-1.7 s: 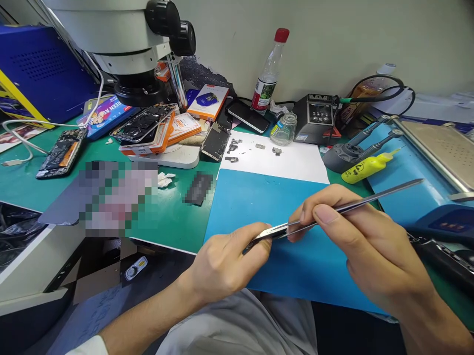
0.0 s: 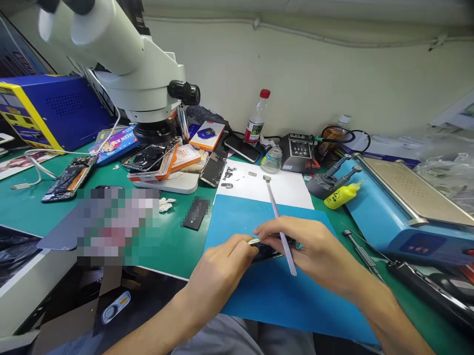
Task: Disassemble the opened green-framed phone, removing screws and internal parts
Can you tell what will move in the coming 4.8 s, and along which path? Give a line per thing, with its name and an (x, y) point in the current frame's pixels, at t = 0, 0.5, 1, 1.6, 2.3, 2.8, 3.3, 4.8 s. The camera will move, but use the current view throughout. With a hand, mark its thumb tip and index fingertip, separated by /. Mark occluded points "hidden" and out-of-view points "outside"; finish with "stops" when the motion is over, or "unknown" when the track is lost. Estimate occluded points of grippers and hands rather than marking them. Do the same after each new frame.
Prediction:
opened green-framed phone: (268, 249) (262, 253) (260, 253) (265, 240) (263, 244) stops
metal tweezers: (280, 227) (266, 233) (265, 227) (249, 168) (325, 204) (310, 213) (316, 216) (313, 218)
left hand: (253, 249)/(257, 256) (250, 249)/(256, 255) (248, 247)/(252, 258) (241, 236)/(246, 242) (241, 234)/(242, 240) (236, 210)/(238, 212) unknown
right hand: (265, 237)/(259, 240) (276, 235)/(267, 255) (269, 237)/(266, 256) (237, 184)/(238, 174) (302, 203)/(304, 205) (297, 220)/(292, 218) (307, 223)/(297, 219) (309, 225)/(297, 221)

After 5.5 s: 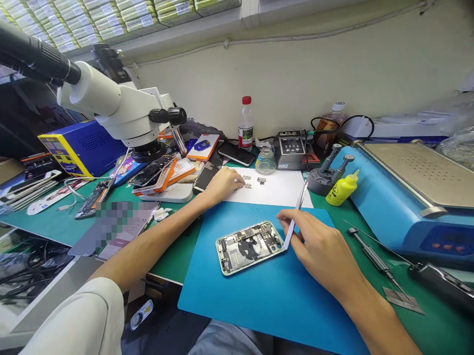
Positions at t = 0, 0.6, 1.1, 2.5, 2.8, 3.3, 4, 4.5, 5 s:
opened green-framed phone: (250, 248) (250, 248) (250, 248) (250, 248) (250, 248) (250, 248) (249, 246) (241, 247) (235, 246)
metal tweezers: (295, 215) (295, 214) (305, 214) (302, 210) (304, 211) (304, 210) (321, 204) (297, 220) (297, 220)
left hand: (245, 186)/(245, 178) (235, 178)/(233, 171) (234, 193)/(234, 184) unknown
right hand: (289, 223)/(279, 220) (290, 221)/(280, 217) (292, 216)/(285, 211) (298, 218)/(284, 209) (299, 218)/(284, 209) (299, 219)/(283, 209) (317, 208)/(304, 202) (329, 245)/(316, 231) (317, 236)/(314, 236)

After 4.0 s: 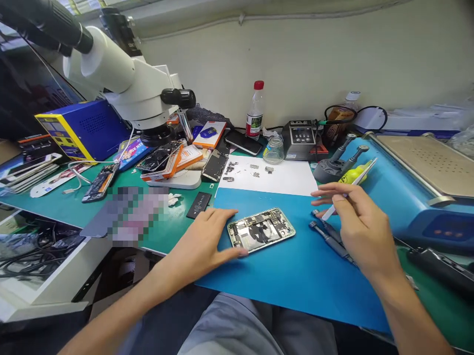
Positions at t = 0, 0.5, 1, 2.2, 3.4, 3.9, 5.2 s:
opened green-framed phone: (261, 231) (254, 232) (247, 231) (269, 231) stops
metal tweezers: (350, 189) (355, 225) stops
dark gray precision screwdriver: hidden hidden hidden (419, 249) (368, 235) (336, 232) (334, 236)
left hand: (243, 245)/(240, 213) (238, 257)/(235, 213) (243, 261)/(231, 213) (258, 264)/(241, 257) (262, 268)/(242, 253) (254, 245)/(244, 253) (252, 255)/(261, 256)
right hand: (334, 196)/(318, 190) (341, 231)/(327, 218) (329, 223)/(324, 223) (391, 230)/(387, 227) (353, 229)/(370, 231) (325, 234)/(343, 211) (322, 237)/(340, 212)

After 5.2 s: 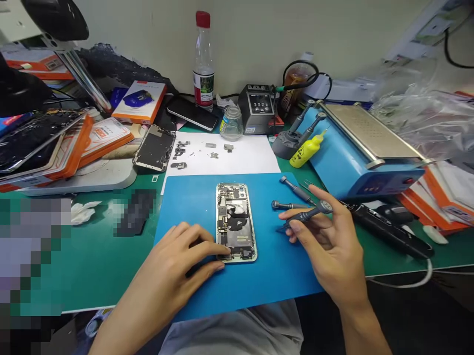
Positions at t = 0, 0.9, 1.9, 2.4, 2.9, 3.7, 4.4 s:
dark gray precision screwdriver: (304, 216) (327, 224) (222, 227) (219, 237) (219, 232) (243, 217) (249, 229)
left hand: (219, 258)/(229, 255) (219, 253)/(211, 253) (213, 247)/(192, 262) (215, 246)/(194, 262) (214, 246)/(195, 260) (215, 245)/(212, 242) (214, 245)/(214, 253)
right hand: (291, 218)/(306, 186) (303, 227)/(333, 195) (216, 233)/(215, 207) (224, 240)/(213, 216) (223, 238)/(219, 205) (245, 222)/(255, 186) (246, 227)/(255, 198)

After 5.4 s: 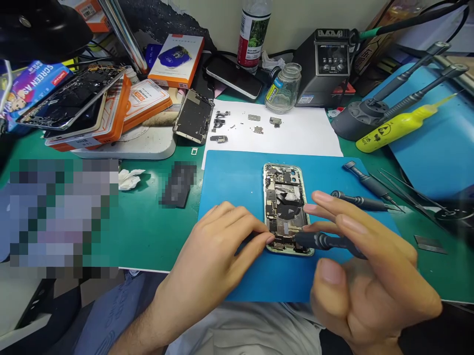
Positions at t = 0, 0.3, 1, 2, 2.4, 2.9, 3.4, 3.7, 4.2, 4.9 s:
dark gray precision screwdriver: (326, 242) (330, 239) (448, 270) (393, 240) stops
dark gray precision screwdriver: (370, 184) (370, 184) (370, 184) (451, 171) (332, 233) (304, 246) (314, 244) (320, 231) (372, 228) (355, 209)
left hand: (269, 234)/(265, 247) (270, 234)/(266, 245) (268, 237)/(272, 249) (260, 219)/(261, 234) (263, 229)/(266, 239) (264, 228)/(265, 239) (265, 229)/(266, 240) (267, 235)/(267, 242) (265, 232)/(272, 242) (264, 233)/(266, 240)
right hand: (308, 239)/(338, 214) (300, 238)/(340, 204) unknown

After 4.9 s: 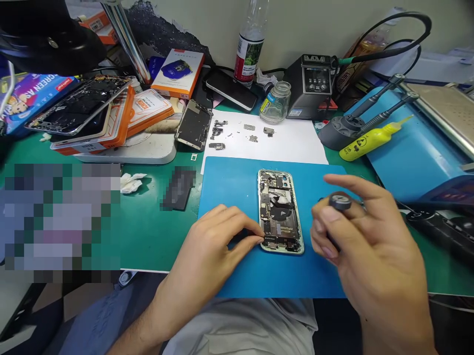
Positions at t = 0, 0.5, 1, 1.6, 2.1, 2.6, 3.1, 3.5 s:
dark gray precision screwdriver: (335, 209) (294, 235) (305, 236) (300, 228) (304, 214) (366, 217) (367, 222) (374, 223)
left hand: (259, 233)/(261, 240) (254, 225)/(260, 235) (253, 224)/(259, 235) (226, 210)/(232, 218) (225, 204)/(230, 206) (230, 209)/(237, 206) (233, 211)/(235, 208) (219, 167)/(219, 167)
right hand: (320, 202)/(322, 178) (271, 228)/(267, 238) (278, 230)/(271, 226) (274, 218)/(269, 220) (288, 208)/(277, 202) (342, 199)/(336, 193) (347, 206)/(337, 200) (355, 210)/(347, 199)

